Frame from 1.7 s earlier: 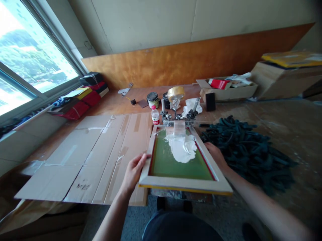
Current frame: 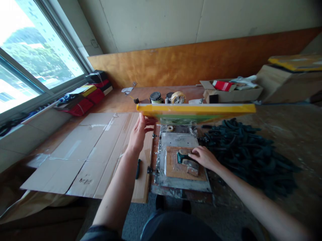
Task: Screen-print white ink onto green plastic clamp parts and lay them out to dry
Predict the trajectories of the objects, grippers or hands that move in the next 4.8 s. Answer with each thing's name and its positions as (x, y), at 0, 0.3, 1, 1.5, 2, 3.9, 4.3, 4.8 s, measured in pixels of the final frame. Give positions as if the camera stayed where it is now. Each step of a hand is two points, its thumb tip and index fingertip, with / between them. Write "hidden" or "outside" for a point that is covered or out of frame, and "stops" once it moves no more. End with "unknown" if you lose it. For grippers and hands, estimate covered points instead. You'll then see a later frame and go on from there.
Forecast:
screen-printing frame with green mesh: (189, 114) (190, 110) (190, 110) (189, 111) (182, 159) (191, 111) stops
green plastic clamp part: (183, 157) (181, 152) (131, 166) hidden hidden (130, 169) stops
green plastic clamp part: hidden hidden (212, 161) (180, 157) hidden (177, 155) (114, 172) (126, 172)
left hand: (141, 114)/(152, 117) (167, 147)/(169, 150) (138, 165)/(136, 172) (141, 115)/(150, 115) (150, 153)/(153, 151) (173, 160)/(176, 164) (122, 169)/(125, 175) unknown
right hand: (192, 152)/(196, 153) (186, 157)/(188, 160) (212, 161)/(210, 159) (179, 163)/(179, 159) (203, 141)/(201, 140) (182, 160)/(183, 163) (216, 149)/(212, 150) (189, 158)/(181, 154)

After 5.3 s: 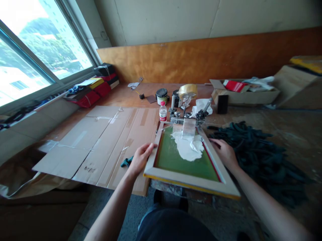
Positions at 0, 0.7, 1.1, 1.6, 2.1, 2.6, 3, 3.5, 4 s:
screen-printing frame with green mesh: (186, 154) (179, 158) (180, 158) (201, 108) (201, 108) (201, 108) (201, 108) (182, 158) (180, 158)
small ink squeegee: (189, 129) (188, 156) (186, 140) hidden hidden hidden hidden (188, 135) (190, 163)
green plastic clamp part: hidden hidden hidden (186, 156) (157, 163) (122, 166) (122, 167) stops
green plastic clamp part: hidden hidden hidden hidden hidden (218, 156) (184, 155) hidden hidden
left hand: (152, 143)/(157, 143) (156, 158)/(155, 152) (157, 157)/(154, 150) (148, 109)/(159, 114) (156, 160)/(160, 166) (126, 164)/(127, 175) (146, 118)/(151, 120) (157, 156)/(156, 151) (157, 160)/(154, 152)

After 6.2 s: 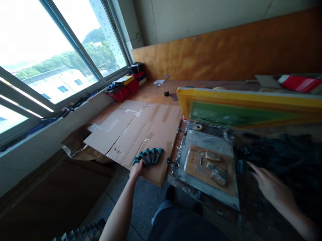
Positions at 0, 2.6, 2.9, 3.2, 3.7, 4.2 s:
screen-printing frame with green mesh: (234, 108) (237, 120) (205, 151) (200, 162) stops
small ink squeegee: hidden hidden (217, 124) (217, 124) (214, 152) (208, 161)
green plastic clamp part: (137, 161) (149, 106) stops
left hand: (142, 159)/(143, 170) (176, 100)/(181, 114) (175, 124)/(180, 130) (179, 152)/(174, 145) (176, 153)/(176, 148) (176, 152)/(176, 149)
right hand: (252, 175)/(246, 163) (202, 168)/(198, 157) (227, 158)/(223, 154) (223, 143)/(222, 131) (219, 154)/(216, 154) (217, 165)/(211, 165)

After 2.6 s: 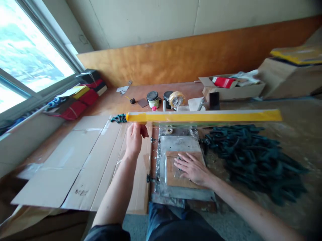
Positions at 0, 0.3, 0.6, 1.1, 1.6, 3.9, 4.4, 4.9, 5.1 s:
screen-printing frame with green mesh: (196, 118) (181, 152) (179, 164) (179, 163) (180, 163) (192, 132) (179, 166) stops
small ink squeegee: hidden (183, 127) (183, 127) (186, 155) (183, 169) (187, 122) (181, 151) (185, 169) (190, 169)
green plastic clamp part: (180, 163) hidden hidden hidden hidden (135, 188) stops
left hand: (136, 119)/(146, 131) (142, 146)/(150, 147) (156, 168)/(150, 159) (154, 168)/(153, 161) (154, 168)/(153, 162) (132, 132)/(146, 137) (154, 175)/(151, 164) stops
right hand: (181, 175)/(174, 165) (197, 157)/(193, 153) (191, 145)/(188, 133) (190, 156)/(188, 157) (191, 169)/(186, 170) (192, 167)/(182, 162) (184, 149)/(182, 143) (190, 166)/(189, 169) (188, 167)/(185, 165)

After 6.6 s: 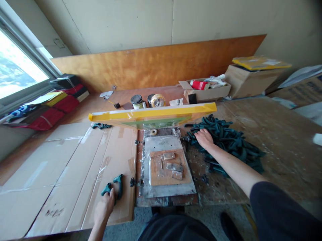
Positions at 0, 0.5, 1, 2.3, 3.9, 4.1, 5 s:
screen-printing frame with green mesh: (156, 117) (156, 117) (163, 165) (161, 169) (167, 111) (167, 111) (165, 164)
green plastic clamp part: (135, 179) (98, 197) stops
green plastic clamp part: (195, 132) (166, 164) hidden hidden (93, 204) stops
green plastic clamp part: hidden hidden hidden hidden (188, 147) (170, 163) hidden
right hand: (199, 135)/(195, 135) (175, 158)/(175, 157) (186, 149)/(182, 146) (165, 136)/(161, 122) (188, 148)/(188, 146) (173, 164)/(170, 163) (183, 143)/(182, 142)

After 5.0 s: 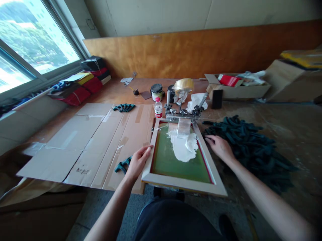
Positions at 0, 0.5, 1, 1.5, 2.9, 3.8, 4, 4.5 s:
screen-printing frame with green mesh: (180, 154) (176, 153) (177, 154) (193, 111) (194, 105) (179, 147) (176, 155) (177, 154)
small ink squeegee: (184, 128) (185, 158) (182, 149) hidden hidden (182, 131) (182, 136) (183, 151)
green plastic clamp part: hidden hidden hidden (183, 153) (117, 172) stops
left hand: (151, 149)/(153, 146) (154, 157)/(151, 150) (154, 156)/(151, 148) (142, 109)/(152, 113) (123, 169)/(122, 174) unknown
right hand: (203, 138)/(202, 137) (189, 155)/(187, 159) (184, 153)/(180, 149) (195, 144)/(198, 145) (213, 137)/(211, 133) (196, 134)/(195, 126) (184, 139)/(182, 136) (189, 154)/(185, 156)

